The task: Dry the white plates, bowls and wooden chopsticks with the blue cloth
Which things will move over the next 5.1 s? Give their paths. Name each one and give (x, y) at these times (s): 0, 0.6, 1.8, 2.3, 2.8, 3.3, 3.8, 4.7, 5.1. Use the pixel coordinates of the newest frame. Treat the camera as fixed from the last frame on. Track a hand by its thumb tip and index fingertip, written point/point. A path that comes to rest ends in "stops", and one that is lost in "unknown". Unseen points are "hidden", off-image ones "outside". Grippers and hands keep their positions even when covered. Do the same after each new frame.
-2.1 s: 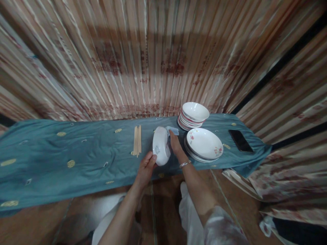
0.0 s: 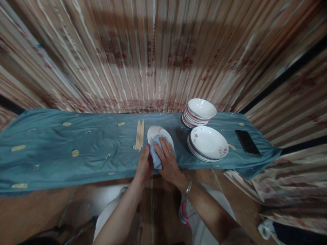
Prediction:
white floral plate: (160, 139) (160, 139) (167, 141) (169, 146) (161, 143) stops
blue cloth: (157, 152) (156, 153) (166, 142) (178, 128) (169, 136) (164, 148) (170, 146) (165, 137) (170, 138)
left hand: (150, 145)/(154, 143) (145, 142)/(155, 143) (172, 161)/(173, 150) (171, 163)/(171, 150) (164, 157)/(161, 144) (156, 152)/(152, 141) (154, 148)/(152, 141) (159, 152)/(157, 146) (158, 152)/(156, 147)
right hand: (159, 162)/(154, 144) (159, 164)/(150, 149) (164, 149)/(159, 136) (175, 129)/(169, 132) (166, 139)/(162, 132) (162, 155)/(159, 141) (168, 151)/(167, 142) (162, 142)/(159, 131) (168, 140)/(166, 132)

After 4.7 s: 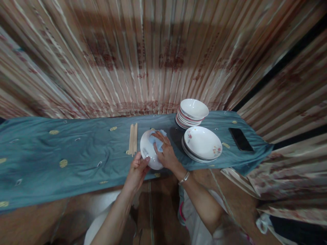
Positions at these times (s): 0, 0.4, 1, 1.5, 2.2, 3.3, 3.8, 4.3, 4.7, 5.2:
blue cloth: (158, 141) (163, 141) (167, 154) (154, 170) (152, 152) (160, 133) (171, 132) (162, 137) (163, 133) (164, 143)
left hand: (151, 157)/(149, 151) (150, 157)/(148, 151) (147, 154)/(144, 148) (145, 153)/(142, 145) (152, 159)/(149, 152) (157, 164)/(157, 160) (157, 165)/(157, 159) (157, 171)/(157, 160) (156, 170)/(156, 158) (146, 163)/(144, 153)
right hand: (155, 146)/(151, 135) (161, 144)/(159, 135) (166, 157)/(164, 148) (159, 177)/(154, 159) (152, 160)/(149, 143) (158, 135)/(155, 129) (167, 134)/(164, 134) (158, 139)/(155, 135) (158, 136)/(155, 137) (161, 144)/(158, 149)

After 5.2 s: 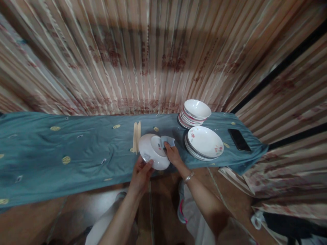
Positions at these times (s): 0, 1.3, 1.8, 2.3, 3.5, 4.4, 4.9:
white floral plate: (154, 151) (151, 146) (152, 149) (153, 145) (164, 149) (154, 147) (151, 148)
blue cloth: (168, 142) (155, 148) (158, 154) (160, 159) (175, 131) (173, 139) (169, 151)
left hand: (154, 159)/(150, 150) (154, 159)/(150, 148) (155, 159)/(152, 149) (154, 157)/(151, 147) (166, 168)/(167, 159) (148, 154)/(144, 149) (146, 152)/(143, 144)
right hand: (165, 142)/(161, 147) (152, 154)/(151, 140) unknown

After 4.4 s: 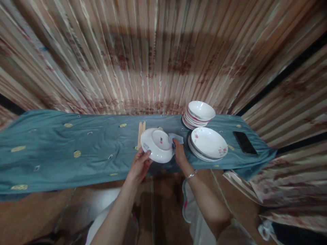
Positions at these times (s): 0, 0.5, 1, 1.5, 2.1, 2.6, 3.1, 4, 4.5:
white floral plate: (158, 145) (155, 146) (154, 145) (157, 144) (162, 137) (163, 142) (159, 147) (163, 150) (163, 151)
blue cloth: (177, 139) (172, 150) (160, 158) (157, 158) (175, 143) (184, 143) (175, 147) (160, 155) (166, 142)
left hand: (152, 151)/(148, 146) (151, 149)/(148, 142) (152, 149)/(149, 142) (155, 150)/(154, 145) (162, 149)/(162, 146) (150, 151)/(151, 147) (152, 158)/(148, 152) (156, 160)/(152, 154) (159, 163)/(147, 148)
right hand: (174, 139)/(171, 138) (169, 149)/(164, 151) (158, 163)/(161, 147) (155, 165)/(158, 147) (170, 149)/(165, 140) (177, 141)/(178, 142) unknown

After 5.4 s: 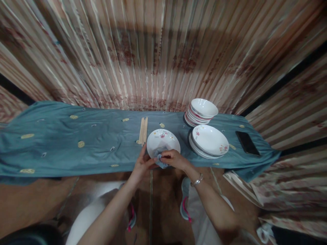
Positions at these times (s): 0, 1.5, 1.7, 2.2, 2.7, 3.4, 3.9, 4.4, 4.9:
white floral plate: (163, 144) (165, 144) (164, 146) (161, 146) (171, 140) (214, 137) stops
blue cloth: (162, 157) (160, 154) (166, 156) (184, 148) (209, 149) (230, 161) (230, 160) (227, 159) (207, 162)
left hand: (157, 158)/(147, 143) (158, 157)/(147, 143) (157, 157)/(147, 142) (152, 155)/(143, 143) (159, 153)/(153, 143) (203, 142)/(197, 130) (201, 141)/(195, 132) (198, 139)/(193, 130) (171, 144)/(169, 136)
right hand: (160, 159)/(162, 164) (162, 160)/(156, 161) (166, 163)/(163, 164) (182, 151)/(180, 153) (215, 143)/(210, 142) (231, 146)/(225, 144) (230, 147)/(225, 145) (227, 145)/(223, 145) (210, 143)/(198, 146)

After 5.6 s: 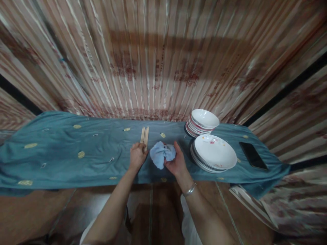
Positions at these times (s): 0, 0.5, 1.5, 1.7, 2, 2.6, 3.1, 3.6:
blue cloth: (162, 154) (163, 148) (164, 148) (170, 145) (170, 145) (169, 146) (173, 145) hidden
wooden chopstick: (147, 139) (154, 141) (168, 151) (173, 159) (173, 160) (169, 156) (172, 156) (167, 150)
left hand: (145, 151)/(146, 148) (144, 150)/(145, 150) (171, 166)/(168, 170) (175, 173)/(174, 177) (175, 176)/(174, 182) (168, 169)/(169, 172) (169, 171)/(170, 174) (164, 164)/(165, 169)
right hand: (173, 142)/(166, 143) (172, 142)/(169, 141) (168, 146)/(168, 148) (174, 142)/(174, 143) (174, 141)/(174, 141) (173, 144)/(174, 146) (176, 143)/(175, 143) unknown

